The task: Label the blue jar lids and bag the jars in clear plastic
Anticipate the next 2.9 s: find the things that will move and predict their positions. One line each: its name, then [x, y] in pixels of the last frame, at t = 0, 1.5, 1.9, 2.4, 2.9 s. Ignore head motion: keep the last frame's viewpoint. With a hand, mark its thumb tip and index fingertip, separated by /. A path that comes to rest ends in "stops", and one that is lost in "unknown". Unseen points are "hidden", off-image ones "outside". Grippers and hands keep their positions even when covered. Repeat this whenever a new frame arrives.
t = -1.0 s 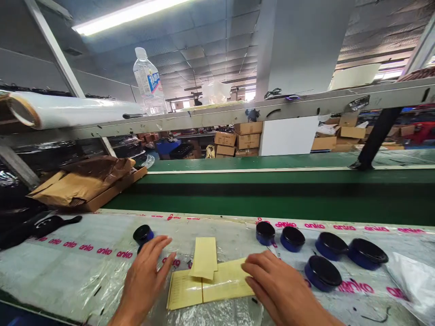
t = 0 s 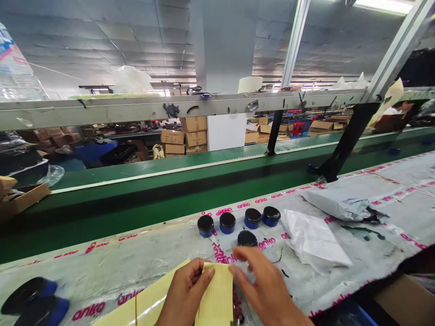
small yellow label sheet: [216, 295] [235, 305] [238, 309] [237, 307] [242, 298]
blue jar with black lid: [247, 241] [247, 241] [247, 241] [247, 241] [239, 246]
left hand: [216, 266]/[218, 275] [238, 276]/[235, 289] [238, 274]/[238, 291] [235, 273]/[235, 291] [238, 269]/[241, 276]
right hand: [236, 263]/[232, 248] [249, 277]/[245, 286] [250, 281]/[247, 291] [249, 280]/[247, 290] [251, 240]/[250, 250]

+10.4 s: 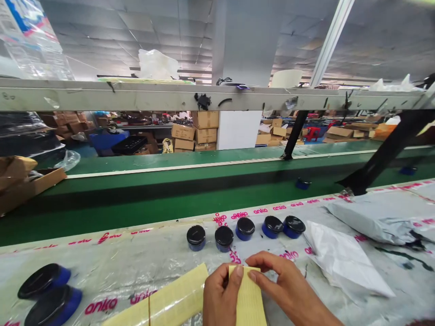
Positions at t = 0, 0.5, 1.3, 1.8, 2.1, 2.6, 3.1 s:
small yellow label sheet: [249, 297] [249, 303] [251, 305] [253, 307] [245, 304] [241, 290] [247, 291]
left hand: [243, 264]/[248, 275] [244, 266]/[244, 291] [243, 265]/[243, 290] [245, 266]/[248, 287] [240, 276]/[242, 292] [233, 267]/[236, 279] [238, 280]/[241, 288]
right hand: [250, 272]/[246, 274] [248, 273]/[246, 281] [251, 273]/[250, 284] [253, 276]/[251, 287] [256, 254]/[252, 256] [235, 234]/[230, 233] [235, 236]/[229, 237]

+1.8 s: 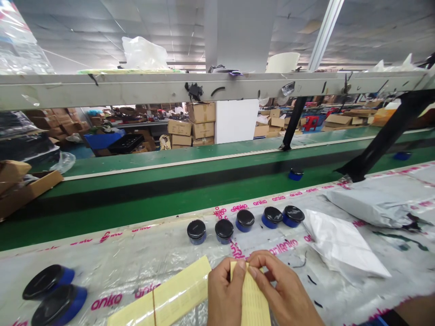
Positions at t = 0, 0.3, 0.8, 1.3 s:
small yellow label sheet: [254, 295] [245, 293] [242, 279] [248, 280]
left hand: [245, 257]/[248, 277] [240, 267]/[243, 282] [233, 259]/[237, 269] [239, 270]/[242, 277]
right hand: [253, 266]/[250, 277] [255, 245]/[251, 247] [234, 227]/[229, 226] [234, 229]/[229, 229]

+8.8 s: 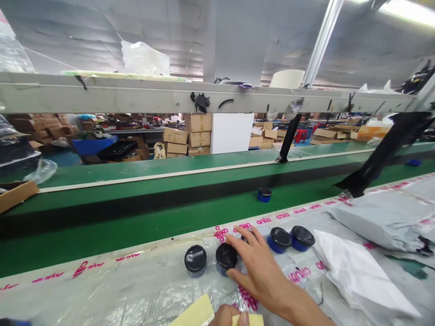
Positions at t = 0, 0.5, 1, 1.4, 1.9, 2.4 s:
blue jar with black lid: [246, 240] [249, 246] [261, 258] stops
right hand: [238, 269]/[224, 241] [251, 253]/[243, 229] [270, 277]/[259, 259] [254, 311]/[249, 313] [258, 316]/outside [262, 316]/outside

